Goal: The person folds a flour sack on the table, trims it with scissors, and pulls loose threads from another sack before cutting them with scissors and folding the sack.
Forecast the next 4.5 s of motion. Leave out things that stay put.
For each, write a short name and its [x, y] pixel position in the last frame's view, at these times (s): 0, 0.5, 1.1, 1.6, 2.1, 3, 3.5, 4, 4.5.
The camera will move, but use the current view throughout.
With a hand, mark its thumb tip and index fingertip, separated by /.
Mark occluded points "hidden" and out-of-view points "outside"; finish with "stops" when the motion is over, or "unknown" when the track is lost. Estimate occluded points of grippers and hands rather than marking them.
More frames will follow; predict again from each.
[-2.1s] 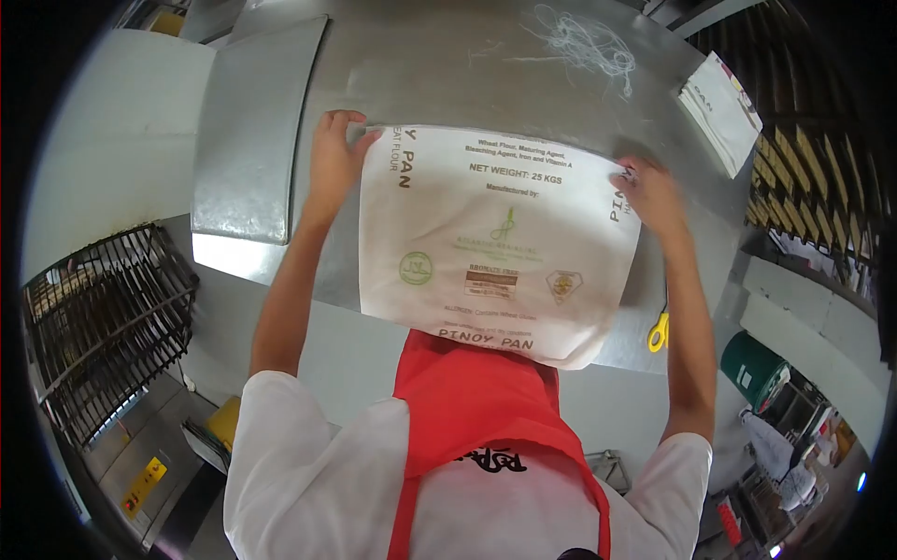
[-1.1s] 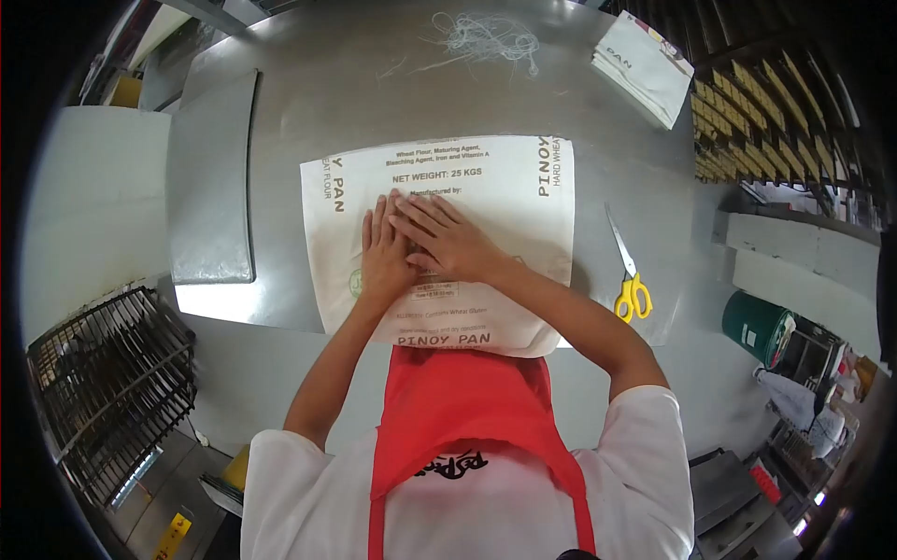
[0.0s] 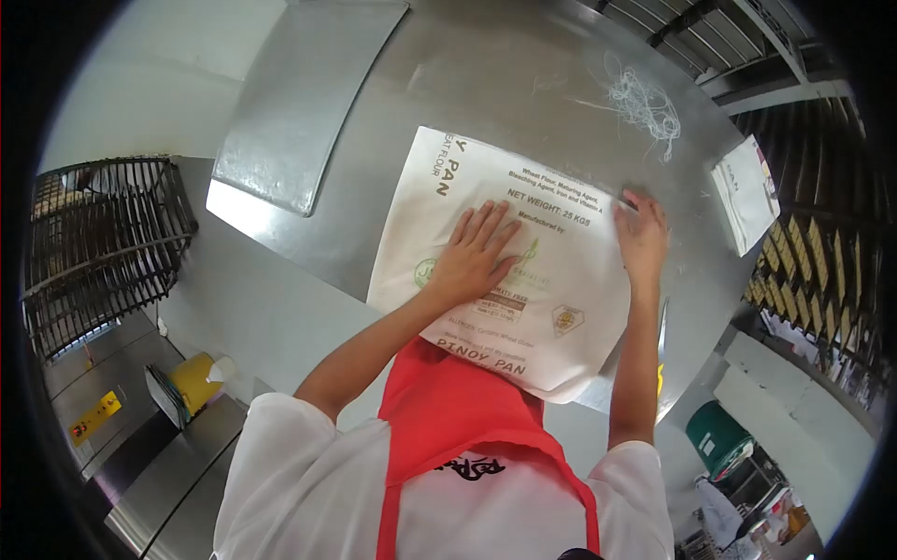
white printed flour sack: [507, 263] [510, 255] [514, 261] [517, 264] [519, 266] [521, 269] [521, 271] [525, 274] [538, 274]
right hand: [623, 209]/[632, 195] [625, 214]/[632, 210] [629, 239]/[632, 232] [636, 255]/[639, 246] [645, 255]/[653, 240] [651, 221]/[651, 222] [659, 218]/[656, 217] [685, 224]/[680, 221] [671, 302]/[672, 294]

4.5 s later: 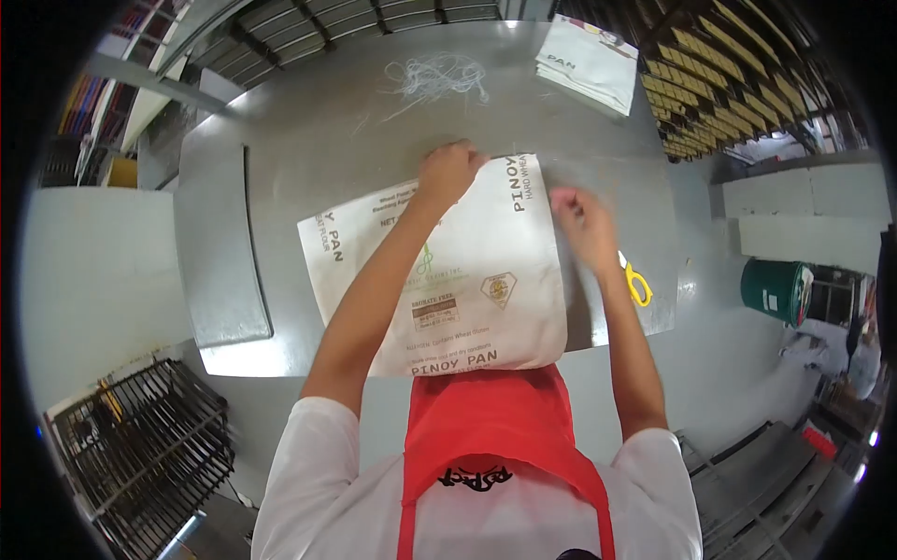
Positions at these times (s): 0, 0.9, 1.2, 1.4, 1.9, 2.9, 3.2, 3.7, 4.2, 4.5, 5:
white printed flour sack: [440, 269] [447, 261] [441, 258] [445, 260] [443, 266] [439, 263] [438, 265] [434, 274] [434, 274] [431, 277] [418, 271]
yellow-handled scissors: [629, 269] [629, 269] [629, 269] [622, 272] [633, 252] [601, 159] [583, 158] [585, 156] [632, 228] [627, 234] [627, 234]
left hand: [486, 161]/[470, 157] [517, 151]/[507, 151] [519, 151]/[508, 150] [517, 148]/[506, 146] [515, 145]/[509, 142] [524, 139]/[525, 134] [529, 141]/[532, 140] [515, 80]/[519, 83] [308, 190]/[293, 190] [314, 225]/[299, 223] [289, 224]/[296, 225]
right hand: [560, 204]/[558, 197] [540, 295]/[537, 287] [617, 289]/[620, 280] [636, 306]/[642, 293] [646, 285]/[646, 274] [628, 183]/[619, 171] [612, 181]/[605, 169] [592, 181]/[606, 176] [646, 253]/[653, 238] [546, 204]/[559, 196] [388, 196]/[385, 187]

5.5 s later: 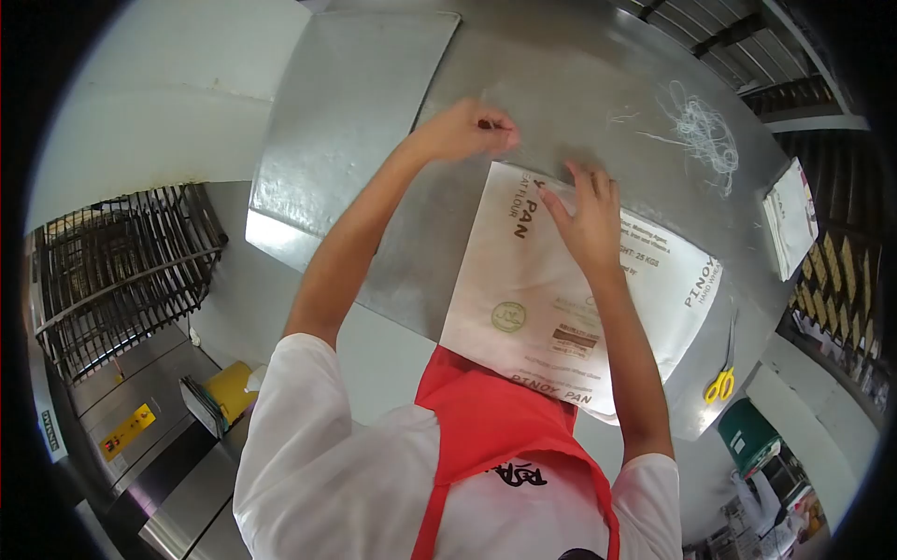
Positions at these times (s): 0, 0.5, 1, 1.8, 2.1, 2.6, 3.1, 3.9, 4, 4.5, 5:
white printed flour sack: [575, 293] [580, 297] [580, 297] [580, 297] [580, 297] [580, 297] [582, 297] [719, 394] [647, 353] [563, 342] [576, 287]
loose white thread: [493, 112] [665, 178] [769, 256] [772, 156] [743, 124] hidden hidden hidden hidden hidden hidden
left hand: [515, 144]/[511, 145] [589, 99]/[592, 103] [612, 265]/[612, 251] [512, 268]/[511, 260] [472, 268]/[472, 260] [476, 208]/[461, 190] [514, 202]/[500, 195] [386, 416]/[384, 371] [406, 396]/[415, 370] [422, 369]/[417, 362] [488, 219]/[476, 217]
right hand: [563, 185]/[574, 168] [682, 200]/[671, 198] [838, 288]/[830, 278] [801, 153]/[792, 146] [768, 108]/[761, 105] [764, 164]/[767, 165] [707, 301]/[704, 302] [770, 492]/[784, 474] [720, 474]/[731, 460] [632, 456]/[637, 444] [680, 343]/[672, 334]

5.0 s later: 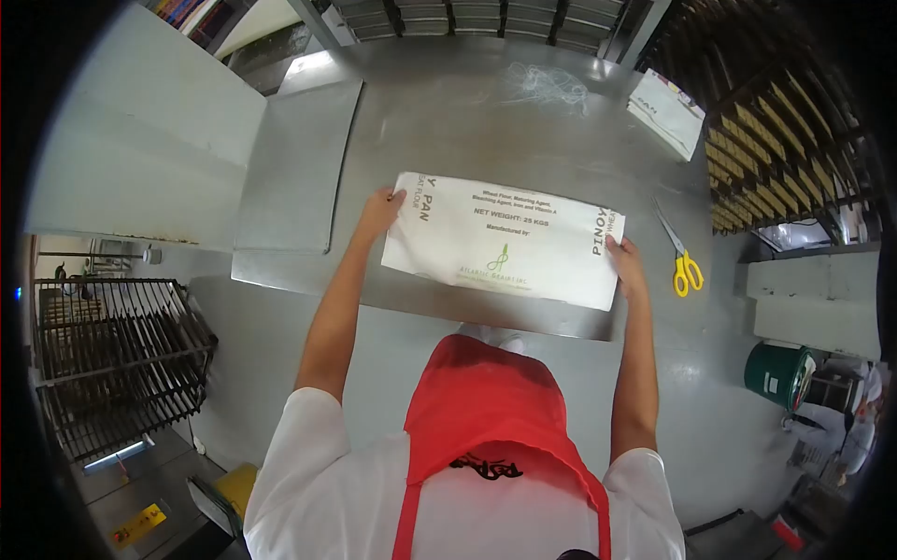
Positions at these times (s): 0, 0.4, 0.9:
left hand: [404, 192]/[399, 199] [393, 229]/[387, 233] [395, 245]/[391, 245]
right hand: [607, 235]/[600, 237] [605, 244]/[601, 257] [607, 243]/[606, 258]

